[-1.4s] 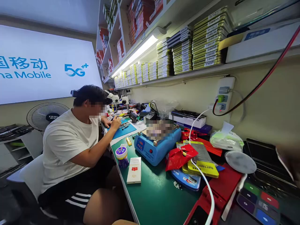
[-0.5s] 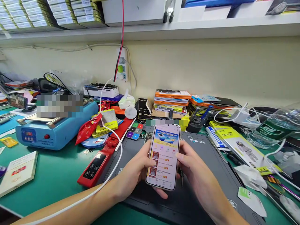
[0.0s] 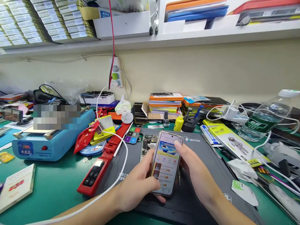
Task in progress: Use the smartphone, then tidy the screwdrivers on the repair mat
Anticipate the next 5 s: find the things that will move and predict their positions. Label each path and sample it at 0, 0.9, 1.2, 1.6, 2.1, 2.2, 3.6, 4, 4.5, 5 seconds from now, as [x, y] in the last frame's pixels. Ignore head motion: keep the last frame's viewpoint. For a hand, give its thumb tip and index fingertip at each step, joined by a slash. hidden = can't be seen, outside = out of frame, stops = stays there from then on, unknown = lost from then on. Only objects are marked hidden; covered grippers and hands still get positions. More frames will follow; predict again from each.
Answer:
smartphone: [166, 164] [157, 149] [157, 149] [156, 151] [156, 151] [156, 150] [156, 148] stops
left hand: [163, 185]/[169, 152] [152, 171]/[159, 138] [158, 162]/[159, 138] [158, 162]/[158, 138] [152, 151]/[158, 137] [153, 156]/[158, 137] [155, 177]/[159, 136] [155, 169]/[158, 136] [161, 175]/[160, 136] [147, 172]/[157, 136]
right hand: [175, 138]/[162, 141] [165, 158]/[157, 143] [161, 156]/[156, 145] [160, 155]/[156, 146] [161, 158]/[156, 146] [162, 159]/[156, 146] [162, 155]/[156, 144] [164, 163]/[157, 142] [158, 162]/[155, 143] [163, 166]/[155, 142]

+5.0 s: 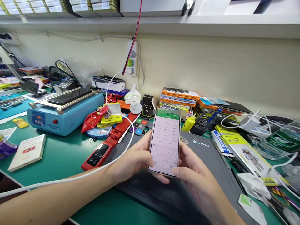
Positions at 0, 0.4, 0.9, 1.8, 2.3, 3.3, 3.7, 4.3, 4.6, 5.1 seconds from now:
smartphone: [165, 143] [164, 143] [166, 145] [165, 146] [168, 153] [173, 165] stops
left hand: [154, 166]/[169, 132] [154, 167]/[168, 131] [161, 169]/[170, 134] [160, 149]/[168, 133] [158, 171]/[172, 140] [167, 180]/[176, 152] [164, 179]/[176, 150] [162, 183]/[175, 146] [163, 187]/[174, 146] [165, 184]/[173, 145]
right hand: [171, 164]/[165, 138] [168, 160]/[165, 139] [167, 155]/[165, 139] [170, 158]/[166, 140] [179, 146]/[175, 136] [184, 142]/[185, 140] [191, 146]/[186, 138] [189, 146]/[184, 133] stops

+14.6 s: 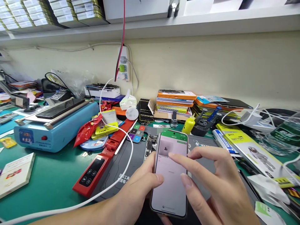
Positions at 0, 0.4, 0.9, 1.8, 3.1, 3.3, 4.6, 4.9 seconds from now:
smartphone: [171, 173] [171, 173] [170, 171] [160, 158] [162, 161] [162, 161] [166, 164] [164, 163]
left hand: [169, 176]/[176, 152] [168, 177]/[175, 152] [166, 177]/[176, 153] [152, 158]/[163, 142] [154, 168]/[165, 144] [152, 168]/[164, 144] [165, 188]/[173, 146] [162, 176]/[169, 146]
right hand: [188, 174]/[173, 156] [189, 173]/[176, 149] [193, 163]/[191, 146] [165, 180]/[158, 148] [161, 189]/[161, 146] [161, 187]/[160, 148] [174, 167]/[168, 147] [166, 182]/[163, 145]

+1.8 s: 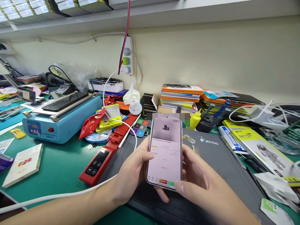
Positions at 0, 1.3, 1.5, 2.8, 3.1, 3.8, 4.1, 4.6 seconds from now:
smartphone: [165, 153] [167, 156] [167, 156] [171, 158] [169, 158] [172, 158] [173, 157] [177, 157]
left hand: [157, 152]/[169, 137] [159, 162]/[170, 139] [157, 162]/[169, 139] [170, 182]/[179, 142] [167, 171]/[174, 141] [168, 185]/[176, 142] [177, 178]/[177, 143] [187, 200]/[178, 143]
right hand: [170, 174]/[163, 143] [166, 183]/[165, 141] [166, 181]/[165, 143] [179, 162]/[173, 142] [171, 176]/[168, 140] [181, 160]/[173, 142] [181, 157]/[173, 140] [190, 150]/[175, 140]

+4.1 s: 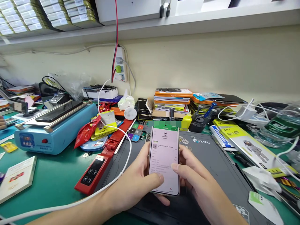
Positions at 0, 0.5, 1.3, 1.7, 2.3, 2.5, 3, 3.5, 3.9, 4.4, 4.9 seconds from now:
smartphone: [165, 158] [168, 158] [166, 160] [167, 163] [164, 162] [164, 163] [166, 165] stops
left hand: [169, 178]/[168, 144] [178, 198]/[170, 145] [171, 171]/[170, 146] [166, 189]/[171, 145] [168, 162]/[170, 145] [163, 173]/[169, 145] [166, 176]/[172, 147] [175, 185]/[171, 148] [166, 193]/[172, 148] [163, 191]/[172, 147] [164, 190]/[173, 148]
right hand: [172, 158]/[165, 142] [179, 150]/[166, 142] [180, 149]/[164, 144] [179, 150]/[173, 140] [174, 159]/[171, 140] [176, 157]/[171, 140] [179, 148]/[171, 139] [181, 146]/[171, 142] [176, 150]/[173, 144] stops

